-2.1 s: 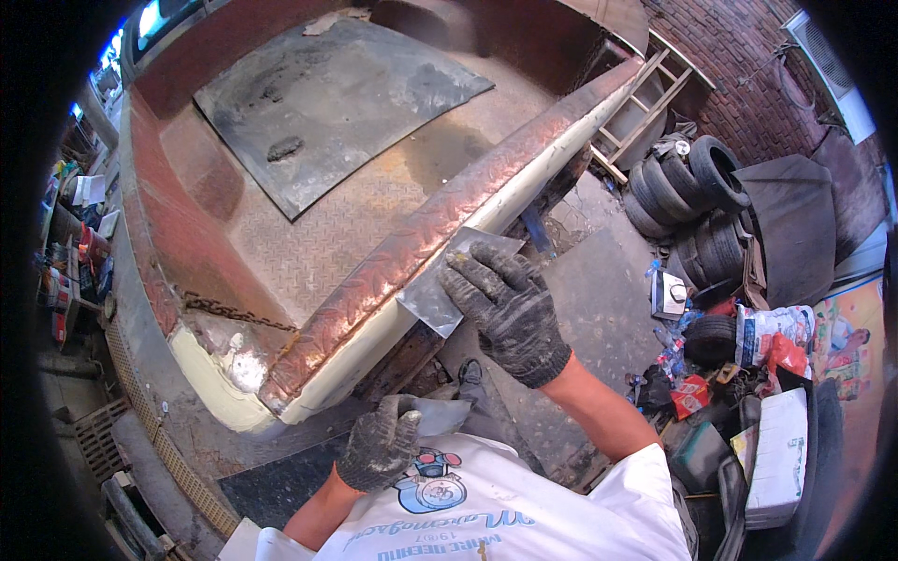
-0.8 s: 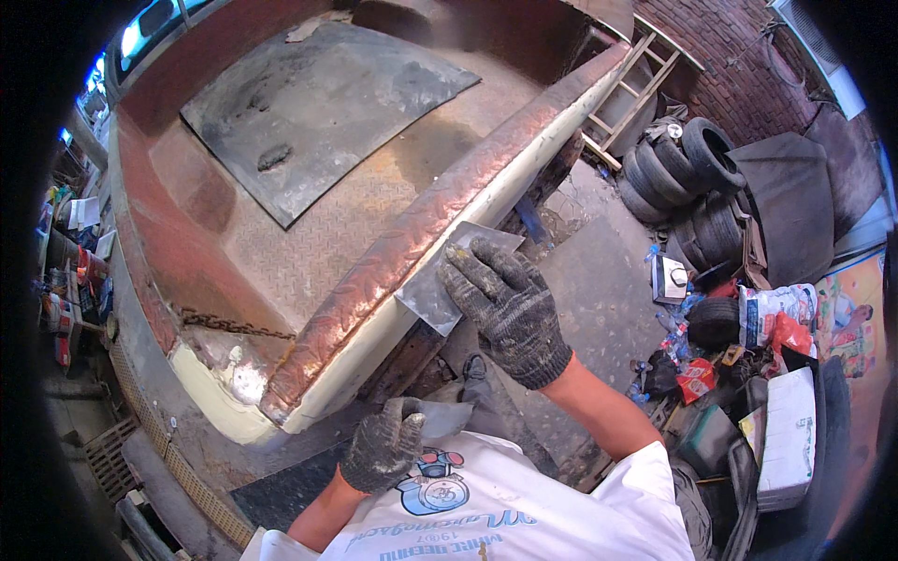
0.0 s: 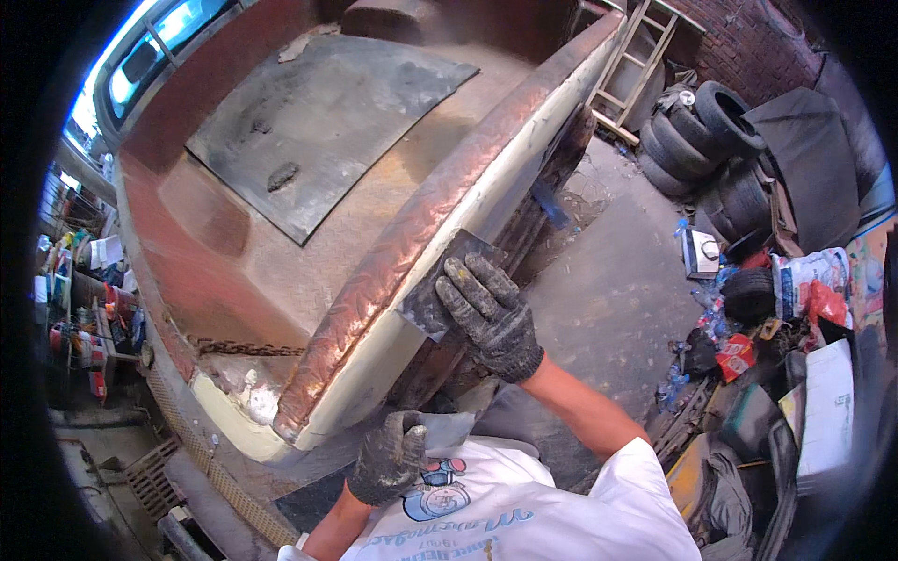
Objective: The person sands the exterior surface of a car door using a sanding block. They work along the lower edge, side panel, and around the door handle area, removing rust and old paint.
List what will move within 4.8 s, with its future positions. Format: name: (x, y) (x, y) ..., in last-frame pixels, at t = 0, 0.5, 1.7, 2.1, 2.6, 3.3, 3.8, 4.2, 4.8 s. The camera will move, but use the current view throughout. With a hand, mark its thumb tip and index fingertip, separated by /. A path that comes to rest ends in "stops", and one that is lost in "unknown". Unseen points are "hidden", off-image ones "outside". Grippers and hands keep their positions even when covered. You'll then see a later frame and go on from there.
rectangular metal filler spreader: (452, 283) (465, 295) (454, 276) (466, 297) (450, 306) (432, 277) (438, 272) (448, 269) (476, 300)
metal spreader with filler dab: (441, 431) (426, 434) (416, 439) (418, 440) (412, 445) (399, 444) (402, 445) (405, 444) (399, 437)
left hand: (419, 445)/(417, 420) (404, 437)/(398, 430) (403, 451)/(396, 434) (400, 445)/(395, 435) (399, 455)/(389, 447) (375, 465)/(389, 442) (387, 452)/(380, 448) (383, 461)/(389, 439) (378, 441)/(373, 436)
right hand: (465, 317)/(443, 287) (469, 322)/(455, 299) (463, 306)/(447, 281) (470, 325)/(459, 301) (458, 331)/(444, 307) (437, 301)/(430, 277) (447, 313)/(428, 280) (457, 301)/(440, 275) (477, 329)/(472, 301)

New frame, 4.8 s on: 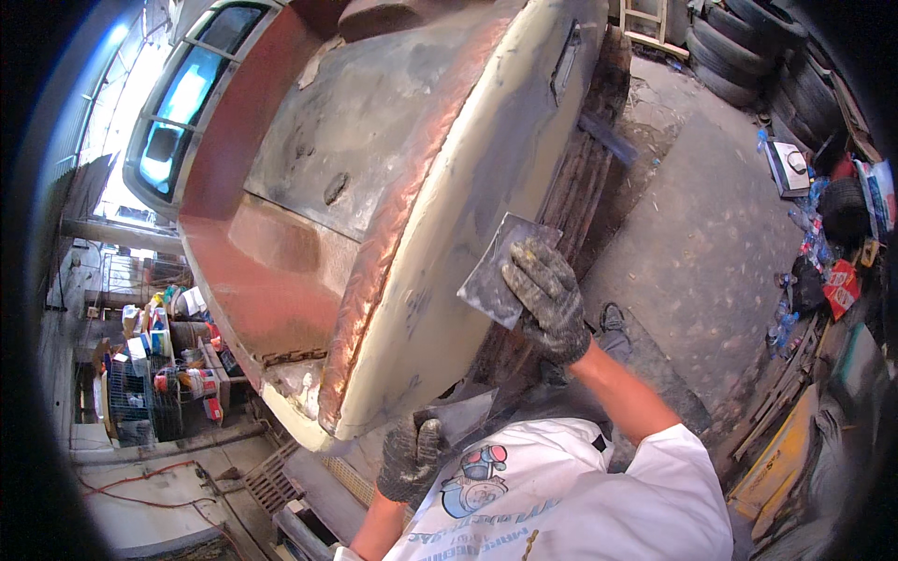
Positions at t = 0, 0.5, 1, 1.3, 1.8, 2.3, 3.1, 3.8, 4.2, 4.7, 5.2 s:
rectangular metal filler spreader: (508, 269) (447, 293) (487, 285) (471, 387) (450, 295) (449, 292) (458, 283) (481, 399) (467, 376) (441, 291) (445, 288)
metal spreader with filler dab: (456, 419) (448, 427) (445, 420) (422, 418) (376, 448) (393, 460) (401, 457) (410, 424) (418, 409) (438, 435) (440, 433)
left hand: (432, 426)/(431, 421) (427, 427)/(431, 423) (411, 423)/(413, 418) (368, 413)/(373, 409) (329, 468)/(334, 454) (354, 485)/(353, 472) (359, 474)/(352, 454) (363, 413)/(370, 403) (416, 424)/(414, 419) (418, 444)/(420, 444) (420, 444)/(416, 434)
right hand: (518, 300)/(499, 272) (468, 336)/(438, 304) (491, 318)/(481, 279) (489, 404)/(475, 379) (471, 289)/(472, 268) (469, 288)/(469, 267) (461, 301)/(455, 277) (506, 404)/(505, 376) (485, 376)/(489, 348) (462, 324)/(425, 317) (467, 322)/(428, 310)

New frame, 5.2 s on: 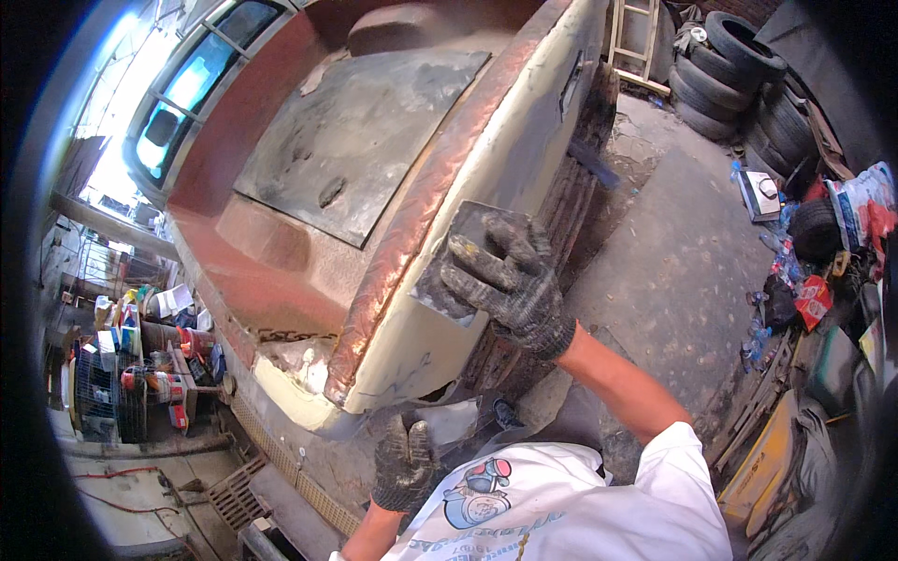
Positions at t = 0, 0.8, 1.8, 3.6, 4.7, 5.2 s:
rectangular metal filler spreader: (469, 261) (469, 244) (459, 259) (462, 264) (484, 254) (494, 242)
metal spreader with filler dab: (443, 424) (445, 425) (444, 426) (412, 430) (434, 444) (447, 440)
left hand: (423, 435)/(417, 425) (423, 435)/(420, 432) (427, 438)/(419, 431) (399, 446)/(393, 443) (418, 446)/(413, 442) (429, 441)/(425, 437)
right hand: (486, 297)/(453, 279) (487, 281)/(458, 255) (481, 298)/(448, 269) (471, 289)/(450, 271) (501, 285)/(497, 254) (506, 233)/(516, 229)

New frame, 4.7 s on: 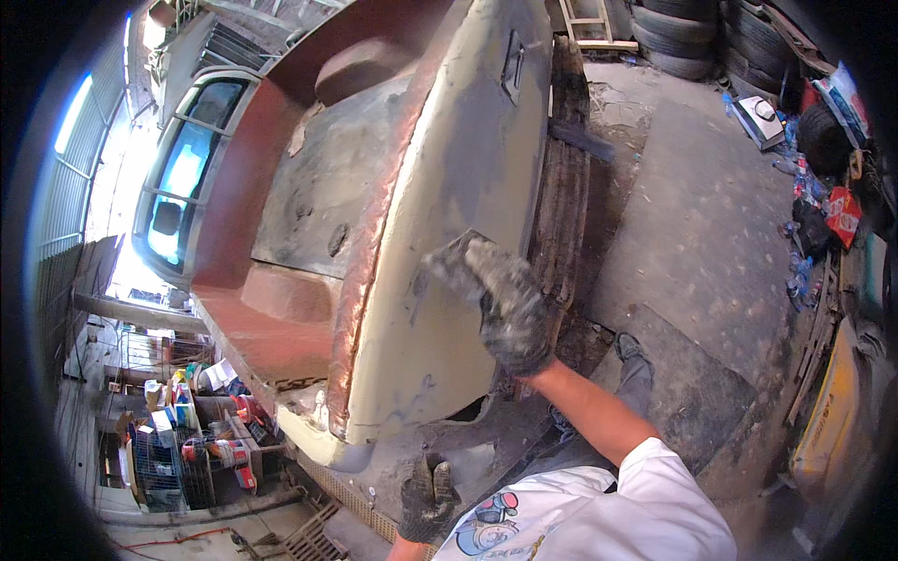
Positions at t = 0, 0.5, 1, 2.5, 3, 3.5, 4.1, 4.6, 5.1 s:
rectangular metal filler spreader: (459, 264) (471, 249) (479, 232) (491, 261) (437, 246) (471, 242) (510, 249) (451, 235) (498, 259)
metal spreader with filler dab: (463, 464) (473, 458) (478, 451) (487, 444) (487, 446) (488, 444) (485, 446) (484, 451) (482, 460)
left hand: (445, 468)/(443, 465) (454, 462)/(452, 458) (456, 457)/(456, 452) (468, 453)/(465, 446) (466, 454)/(463, 446) (470, 457)/(463, 444) (466, 458)/(459, 449) (465, 461)/(461, 454) (461, 465)/(459, 460)
right hand: (487, 290)/(471, 260) (476, 236)/(492, 228) (480, 220)/(490, 217) (494, 251)/(507, 247) (432, 235)/(455, 224) (472, 226)/(487, 224) (518, 235)/(522, 235) (453, 223)/(465, 221) (503, 282)/(504, 256)

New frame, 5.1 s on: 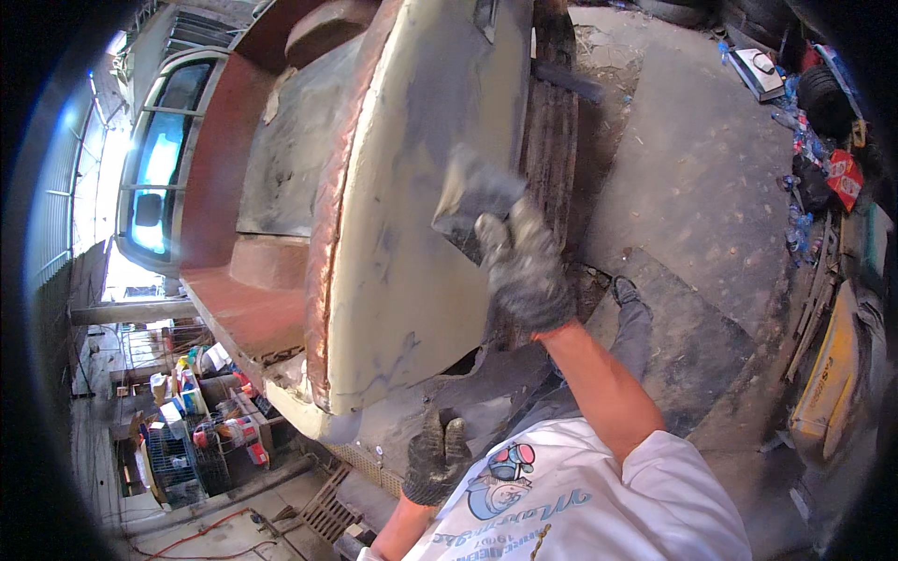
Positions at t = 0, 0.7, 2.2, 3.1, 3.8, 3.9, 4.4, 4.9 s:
rectangular metal filler spreader: (477, 205) (367, 287) (441, 204) (448, 190) (456, 225) (457, 220) (449, 190) (446, 177)
metal spreader with filler dab: (476, 418) (457, 426) (255, 379) (259, 427) (259, 431) (257, 436) (252, 433) (266, 442)
left hand: (455, 425)/(452, 420) (436, 435)/(434, 429) (278, 400)/(232, 406) (254, 445)/(233, 438) (243, 455)/(233, 442) (241, 458)/(231, 446) (248, 453)/(230, 451) (286, 458)/(240, 466)
right hand: (484, 229)/(484, 201) (402, 304)/(371, 270) (447, 197)/(460, 190) (448, 187)/(468, 179) (454, 221)/(484, 208) (454, 218)/(480, 205) (451, 187)/(467, 174) (445, 168)/(452, 158)

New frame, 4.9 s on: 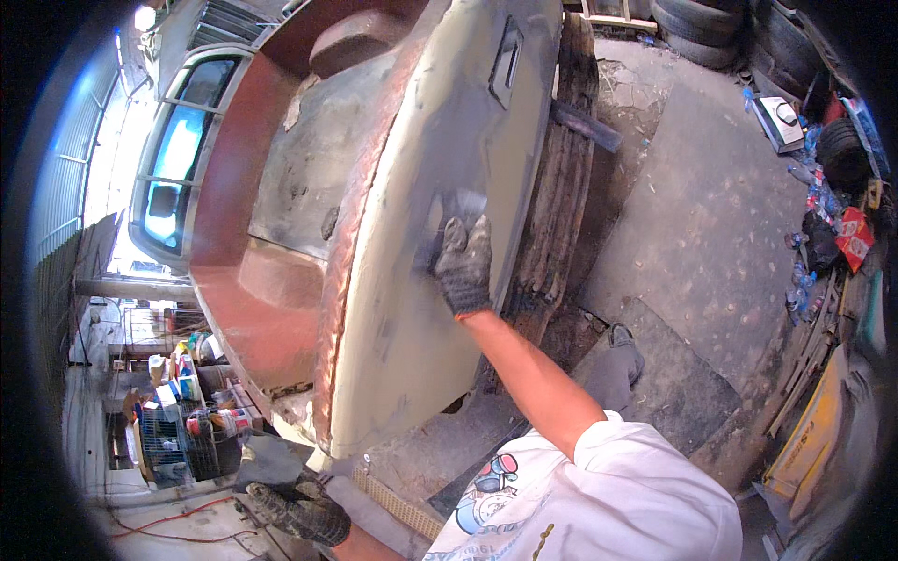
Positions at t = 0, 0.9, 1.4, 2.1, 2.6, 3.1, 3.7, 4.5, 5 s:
rectangular metal filler spreader: (453, 233) (520, 433) (499, 464) (482, 441) (430, 431) (395, 410) (419, 400) (411, 403) (396, 397)
metal spreader with filler dab: (272, 463) (462, 483) (430, 495) (417, 483) (376, 471) (382, 473) (386, 481) (395, 486) (394, 487)
left hand: (289, 478)/(248, 480) (426, 483)/(427, 478) (408, 513)/(411, 506) (406, 488)/(400, 476) (357, 476)/(352, 468) (360, 478)/(357, 472) (365, 487)/(365, 483) (373, 494)/(371, 489) (373, 495)/(371, 490)
right hand: (452, 225)/(460, 214) (530, 446)/(530, 426) (508, 461)/(507, 447) (491, 445)/(490, 422) (432, 443)/(434, 429) (405, 420)/(393, 411) (425, 412)/(406, 406) (420, 422)/(395, 418) (411, 420)/(382, 414)

